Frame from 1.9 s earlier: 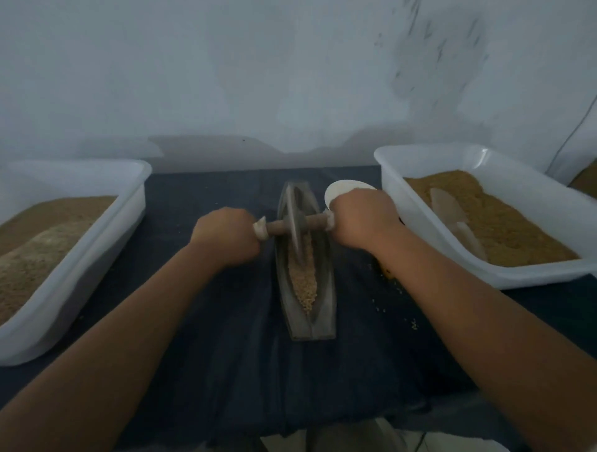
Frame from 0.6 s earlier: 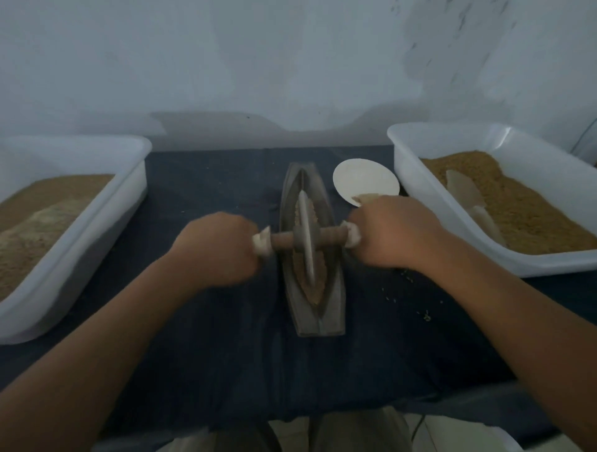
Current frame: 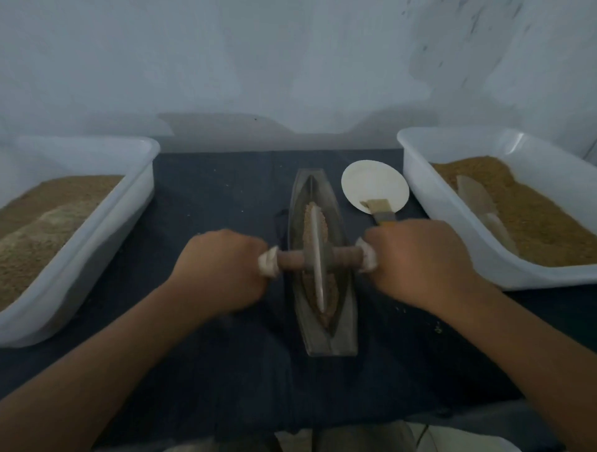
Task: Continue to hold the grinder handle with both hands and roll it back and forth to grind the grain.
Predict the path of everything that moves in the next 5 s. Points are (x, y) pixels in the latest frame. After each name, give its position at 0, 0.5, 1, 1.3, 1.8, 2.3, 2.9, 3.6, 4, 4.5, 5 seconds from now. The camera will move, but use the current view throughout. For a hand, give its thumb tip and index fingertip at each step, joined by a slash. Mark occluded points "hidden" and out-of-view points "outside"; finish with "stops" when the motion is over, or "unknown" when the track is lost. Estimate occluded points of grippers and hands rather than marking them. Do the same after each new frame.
metal grinding wheel with wooden handle: (318, 258) (318, 230) (317, 201) (321, 252) (320, 253) (320, 233) (324, 239) (326, 256) (315, 213) (314, 210) (320, 236)
left hand: (257, 270)/(241, 273) (265, 238)/(251, 239) (272, 207)/(261, 209) (257, 264)/(243, 263) (255, 270)/(241, 268) (262, 248)/(250, 248) (262, 252)/(249, 251) (260, 276)/(244, 270) (270, 229)/(254, 228) (269, 223)/(252, 224) (264, 246)/(248, 245)
right hand: (369, 259)/(387, 263) (360, 232)/(375, 241) (349, 198)/(362, 209) (370, 269)/(386, 274) (376, 273)/(387, 274) (365, 251)/(375, 250) (368, 265)/(377, 264) (379, 286)/(382, 288) (350, 212)/(363, 220) (350, 211)/(364, 219) (362, 259)/(375, 260)

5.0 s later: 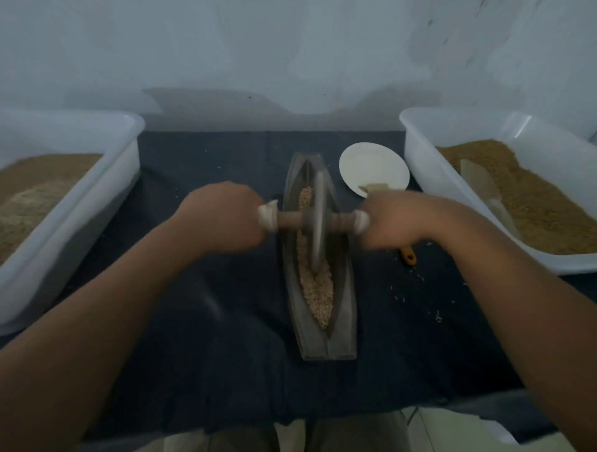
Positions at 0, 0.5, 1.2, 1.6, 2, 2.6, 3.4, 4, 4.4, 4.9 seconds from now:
metal grinding wheel with wooden handle: (317, 221) (322, 250) (316, 231) (323, 234) (315, 190) (309, 187) (320, 238) (324, 242) (315, 197) (313, 184)
left hand: (258, 231)/(241, 230) (245, 267)/(233, 265) (251, 247)/(236, 247) (250, 246)/(235, 244) (261, 201)/(249, 201) (260, 201)/(248, 203) (247, 256)/(235, 254) (243, 256)/(231, 254) (262, 211)/(247, 208) (266, 193)/(249, 192)
right hand: (360, 246)/(374, 247) (377, 278)/(379, 278) (362, 234)/(380, 238) (375, 252)/(386, 255) (353, 197)/(362, 204) (348, 185)/(362, 194) (375, 255)/(379, 257) (377, 273)/(378, 274) (355, 206)/(367, 214) (350, 188)/(362, 197)

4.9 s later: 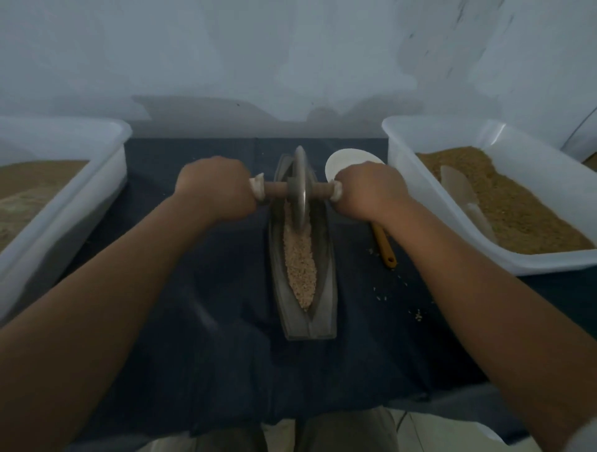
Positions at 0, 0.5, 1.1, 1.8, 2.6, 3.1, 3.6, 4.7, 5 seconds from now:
metal grinding wheel with wooden handle: (298, 189) (297, 184) (295, 183) (301, 193) (303, 248) (309, 234) (297, 204) (297, 185) (305, 248)
left hand: (253, 198)/(236, 198) (253, 195)/(235, 195) (259, 197)/(236, 197) (251, 205)/(238, 205) (231, 278)/(218, 276) (239, 247)/(227, 243) (244, 224)/(232, 222) (251, 198)/(233, 199) (226, 268)/(219, 265)
right hand: (335, 193)/(347, 202) (333, 195)/(348, 199) (331, 187)/(345, 195) (334, 197)/(346, 205) (352, 264)/(368, 267) (356, 255)/(363, 254) (343, 203)/(349, 209) (338, 188)/(347, 196) (368, 265)/(380, 265)

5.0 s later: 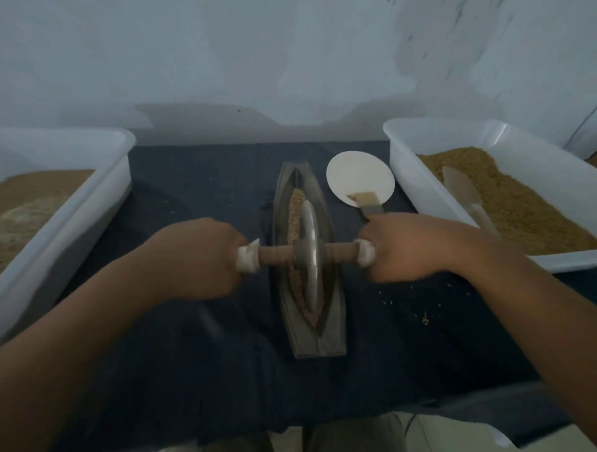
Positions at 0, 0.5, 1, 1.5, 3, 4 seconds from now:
metal grinding wheel with wooden handle: (309, 253) (311, 238) (300, 210) (301, 189) (307, 253) (303, 221)
left hand: (231, 274)/(224, 271) (237, 254)/(223, 251) (245, 231)/(231, 230) (259, 197)/(238, 199) (234, 271)/(216, 268) (244, 242)/(231, 238)
right hand: (373, 268)/(385, 268) (362, 259)/(367, 263) (347, 212)/(356, 218) (337, 193)/(351, 202) (356, 267)/(366, 271) (342, 226)/(355, 232)

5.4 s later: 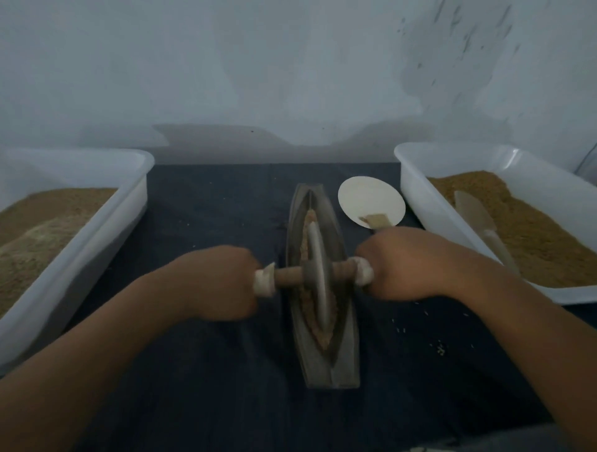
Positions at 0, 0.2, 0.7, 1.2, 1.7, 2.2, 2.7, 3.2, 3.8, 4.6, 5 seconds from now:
metal grinding wheel with wooden handle: (318, 273) (312, 232) (322, 246) (320, 267) (316, 236) (309, 201) (315, 206) (313, 243) (314, 246) (316, 198) (320, 278)
left hand: (244, 301)/(232, 296) (258, 249)/(245, 249) (261, 259)/(245, 254) (245, 286)/(232, 280) (258, 250)/(248, 246) (271, 215)/(256, 218) (278, 220)/(256, 218) (258, 257)/(242, 256) (256, 260)/(241, 258) (282, 212)/(257, 208) (252, 296)/(235, 290)
right hand: (370, 282)/(379, 284) (357, 233)/(370, 237) (366, 258)/(379, 261) (375, 283)/(365, 284) (362, 254)/(369, 257) (350, 207)/(354, 212) (352, 213)/(361, 222) (357, 251)/(368, 257) (358, 258)/(371, 263) (343, 210)/(354, 214) (362, 293)/(385, 298)

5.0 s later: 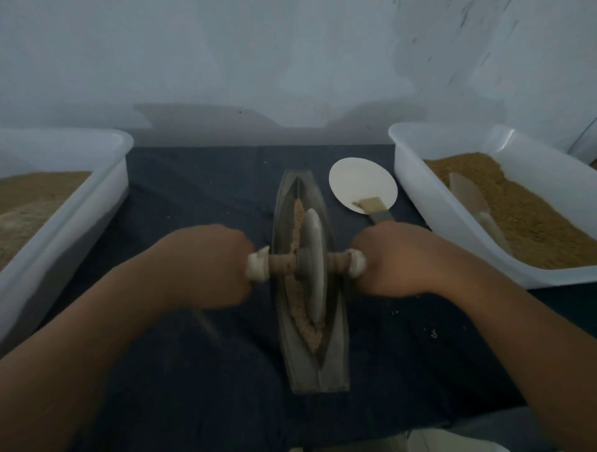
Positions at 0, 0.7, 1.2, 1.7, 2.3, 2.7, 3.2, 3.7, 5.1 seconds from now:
metal grinding wheel with wooden handle: (312, 264) (308, 217) (302, 229) (307, 237) (309, 227) (306, 226) (303, 202) (310, 189) (307, 231)
left hand: (241, 283)/(223, 278) (260, 225)/(243, 222) (246, 246)/(231, 245) (242, 260)/(228, 257) (249, 242)/(233, 237) (248, 246)/(235, 240) (250, 218)/(237, 216) (266, 195)/(245, 191) (247, 252)/(233, 249)
right hand: (355, 278)/(378, 282) (339, 223)/(353, 232) (347, 231)/(352, 236) (357, 250)/(361, 252) (352, 245)/(358, 246) (353, 240)/(358, 241) (345, 210)/(357, 216) (348, 201)/(357, 206) (359, 245)/(367, 248)

